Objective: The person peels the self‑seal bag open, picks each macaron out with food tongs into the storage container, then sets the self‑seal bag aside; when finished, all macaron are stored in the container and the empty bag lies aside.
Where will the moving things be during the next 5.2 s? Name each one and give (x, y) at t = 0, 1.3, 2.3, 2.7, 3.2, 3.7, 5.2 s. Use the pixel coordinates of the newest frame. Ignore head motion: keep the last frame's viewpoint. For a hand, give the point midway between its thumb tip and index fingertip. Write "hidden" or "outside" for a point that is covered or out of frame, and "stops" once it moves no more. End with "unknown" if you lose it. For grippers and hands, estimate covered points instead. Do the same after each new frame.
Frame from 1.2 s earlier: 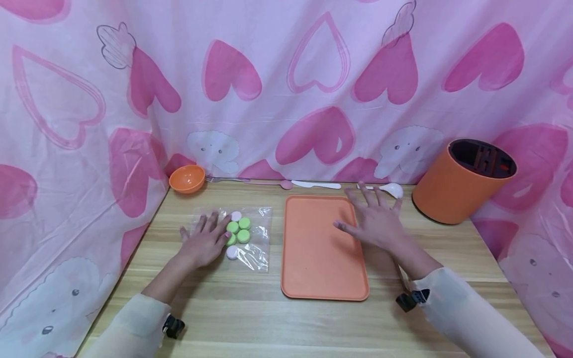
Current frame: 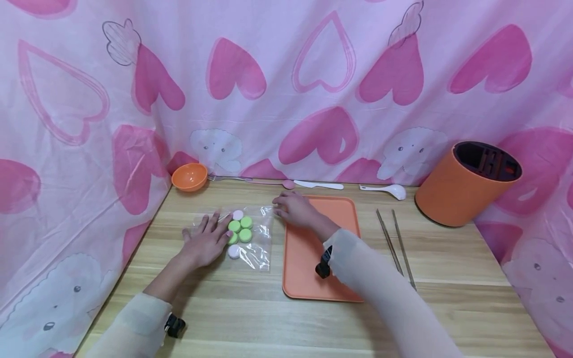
right hand: (273, 208) (271, 210) (275, 223) (266, 232) (269, 233) (267, 238) (267, 250)

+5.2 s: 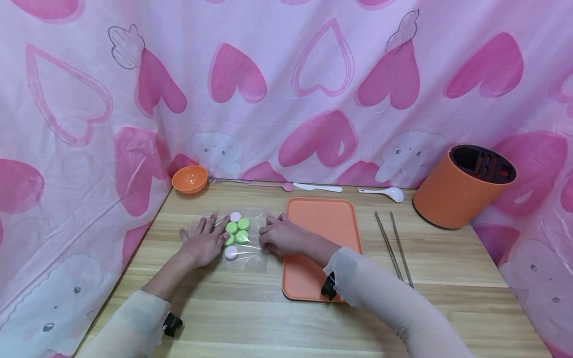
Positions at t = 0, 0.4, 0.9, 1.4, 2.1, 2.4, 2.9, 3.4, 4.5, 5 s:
metal food tongs: (394, 251) (394, 251) (394, 251) (394, 251) (394, 251) (394, 251) (394, 251) (394, 251) (397, 251) (386, 230)
right hand: (267, 252) (268, 255) (272, 262) (277, 277) (277, 278) (277, 277) (293, 260) (352, 237) (399, 254) (386, 232)

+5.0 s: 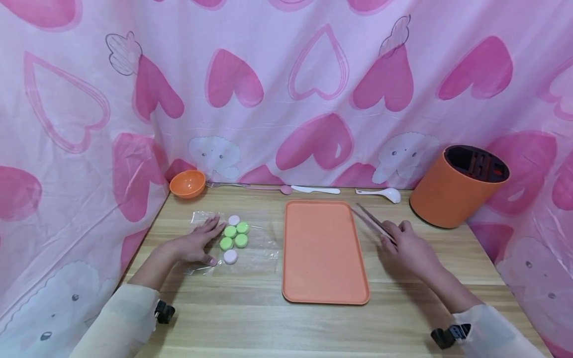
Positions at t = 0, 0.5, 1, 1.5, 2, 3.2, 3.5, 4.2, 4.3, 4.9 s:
metal food tongs: (383, 231) (339, 240) (307, 247) (299, 241) (279, 243) (290, 239) (303, 234) (326, 225) (328, 224) (330, 221)
green macaron: (241, 241) (241, 241) (241, 241) (241, 241) (241, 241) (255, 235) (269, 230) (292, 216) (294, 214) (297, 210)
right hand: (384, 233) (344, 244) (311, 252) (300, 245) (286, 251) (294, 244) (307, 240) (329, 231) (330, 229) (333, 226)

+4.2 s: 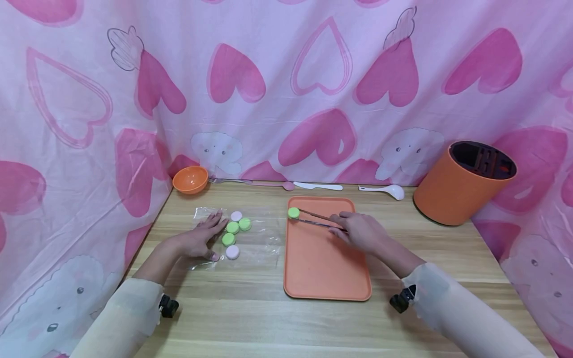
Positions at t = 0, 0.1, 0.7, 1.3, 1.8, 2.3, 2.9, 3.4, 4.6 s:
metal food tongs: (329, 222) (330, 221) (332, 218) (332, 218) (334, 217) (331, 215) (310, 229) (300, 231) (278, 227)
right hand: (332, 227) (333, 226) (336, 223) (334, 224) (337, 223) (333, 220) (314, 234) (304, 238) (285, 237)

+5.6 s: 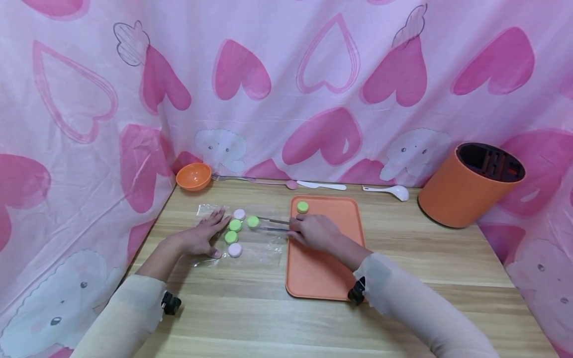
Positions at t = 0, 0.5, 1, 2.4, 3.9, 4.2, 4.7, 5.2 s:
metal food tongs: (286, 226) (295, 226) (301, 226) (333, 218) (347, 218) (347, 217) (348, 218) (337, 216)
green macaron: (253, 222) (261, 223) (267, 223) (298, 210) (315, 206) stops
right hand: (292, 235) (299, 231) (306, 233) (336, 224) (351, 225) (352, 226) (352, 224) (339, 222)

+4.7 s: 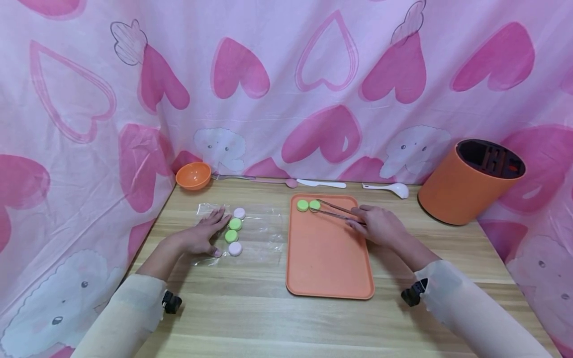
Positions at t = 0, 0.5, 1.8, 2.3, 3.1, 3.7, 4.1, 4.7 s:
metal food tongs: (347, 216) (336, 214) (305, 229) (303, 237) (272, 245) (268, 246) (269, 246) (287, 238)
pale pink macaron: (235, 249) (235, 249) (235, 249) (235, 249) (235, 249) (233, 248) (235, 247) (252, 239)
right hand: (352, 222) (339, 220) (311, 234) (309, 244) (284, 253) (278, 254) (279, 254) (292, 247)

